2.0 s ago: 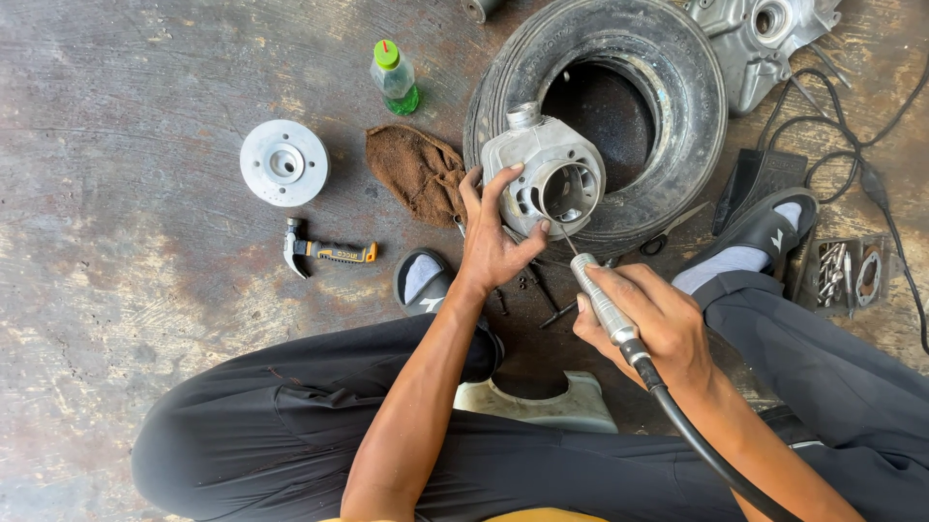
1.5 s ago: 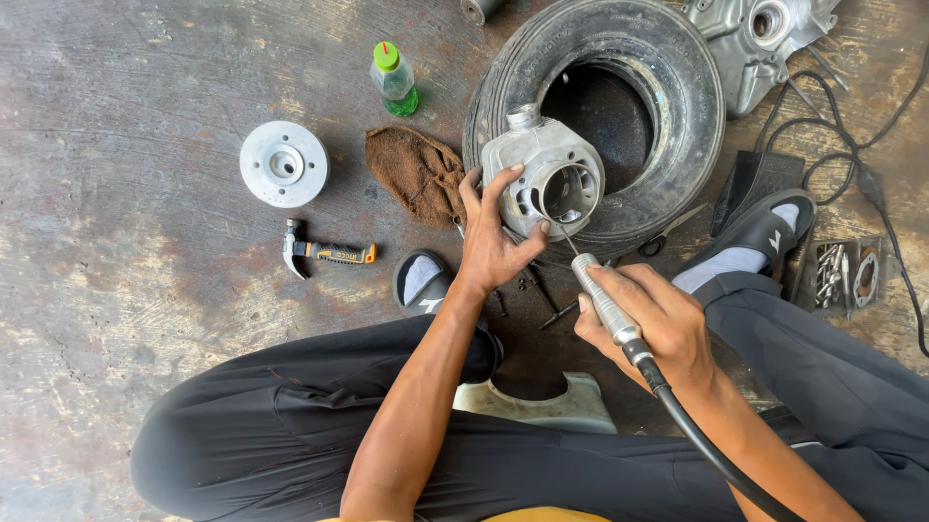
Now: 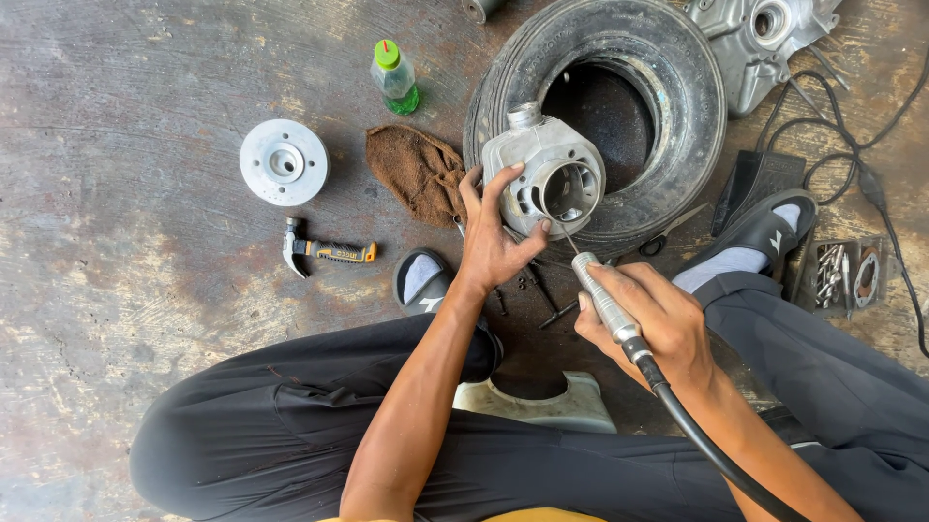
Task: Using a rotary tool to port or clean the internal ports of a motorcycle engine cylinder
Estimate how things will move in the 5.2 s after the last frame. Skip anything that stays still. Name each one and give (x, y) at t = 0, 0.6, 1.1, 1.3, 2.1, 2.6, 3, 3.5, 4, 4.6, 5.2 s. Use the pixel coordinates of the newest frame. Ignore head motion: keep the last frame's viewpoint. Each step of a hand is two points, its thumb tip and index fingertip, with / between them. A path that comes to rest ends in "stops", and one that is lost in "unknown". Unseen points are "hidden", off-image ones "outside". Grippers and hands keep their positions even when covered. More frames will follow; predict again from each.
silver flex-shaft rotary tool: (607, 299) (606, 298) (604, 296) (604, 295) (653, 315) (702, 310) (720, 283) (659, 266) (646, 258) (646, 255) (641, 209)
left hand: (550, 228)/(516, 164) (549, 228)/(515, 164) (549, 228)/(516, 164) (548, 227)/(515, 163) (536, 224)/(511, 158) (532, 217)/(513, 153) (526, 226)/(519, 159) (537, 223)/(524, 151) (538, 223)/(524, 149) (533, 221)/(519, 151) (528, 223)/(506, 153)
right hand: (584, 294)/(590, 268) (582, 294)/(589, 266) (579, 292)/(587, 264) (579, 291)/(586, 263) (618, 306)/(625, 281) (666, 298)/(671, 280) (688, 277)/(691, 264) (638, 265)/(634, 265) (633, 243)/(634, 242) (646, 237)/(645, 241) (664, 197)/(646, 220)

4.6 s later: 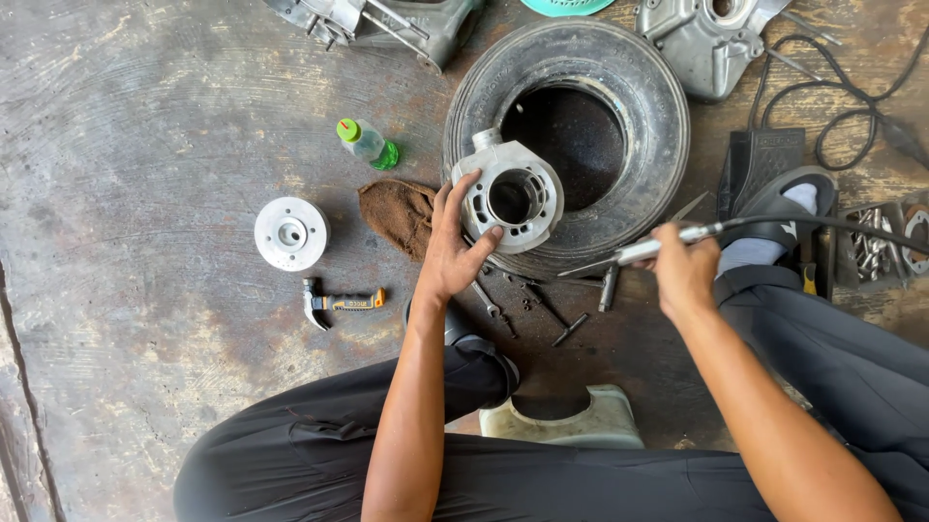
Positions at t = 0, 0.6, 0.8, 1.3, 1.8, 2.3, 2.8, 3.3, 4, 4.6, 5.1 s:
finned silver engine cylinder: (508, 194) (502, 200) (500, 201) (499, 201) (511, 197) (509, 201) (504, 194) (501, 189) (501, 189) (506, 199) (558, 236)
silver flex-shaft rotary tool: (658, 245) (648, 198) (645, 200) (645, 185) stops
left hand: (501, 234)/(478, 172) (497, 237)/(467, 177) (495, 238)/(466, 180) (494, 241)/(468, 185) (502, 243)/(480, 182) (501, 249)/(477, 189) (506, 248)/(478, 188) (510, 239)/(481, 173) (510, 240)/(479, 176) (499, 263)/(446, 197) (541, 336)/(527, 307)
right hand: (656, 226)/(658, 230) (668, 181)/(663, 207) (658, 192)/(647, 223) (572, 202)/(576, 180) (545, 229)/(556, 183) (544, 235)/(554, 184) (543, 226)/(543, 180) (547, 211)/(531, 187) (545, 213)/(533, 179) (552, 240)/(563, 173) (618, 300)/(652, 170)

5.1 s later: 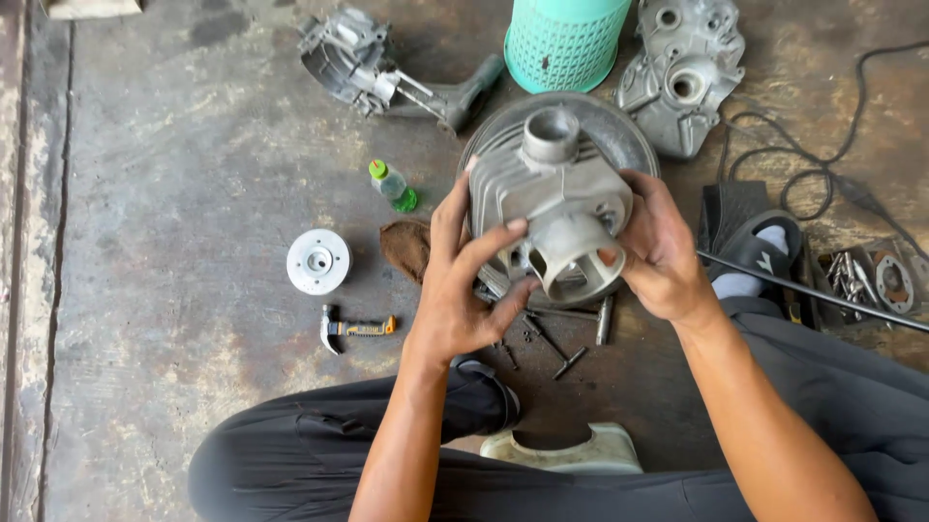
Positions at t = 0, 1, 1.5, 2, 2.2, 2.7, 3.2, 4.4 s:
finned silver engine cylinder: (549, 200) (571, 237) (570, 242) (568, 243) (567, 242) (567, 239) (533, 214) (512, 223)
left hand: (539, 274)/(524, 222) (552, 305)/(558, 302) (548, 307)/(548, 309) (547, 307)/(543, 319) (545, 306)/(541, 317) (552, 299)/(549, 309) (529, 265)/(514, 231) (511, 246)/(468, 218)
right hand: (595, 254)/(613, 170) (625, 275)/(651, 177) (629, 281)/(662, 187) (625, 284)/(658, 190) (626, 284)/(659, 187) (633, 277)/(663, 186) (565, 251)/(578, 184) (536, 255)/(544, 206)

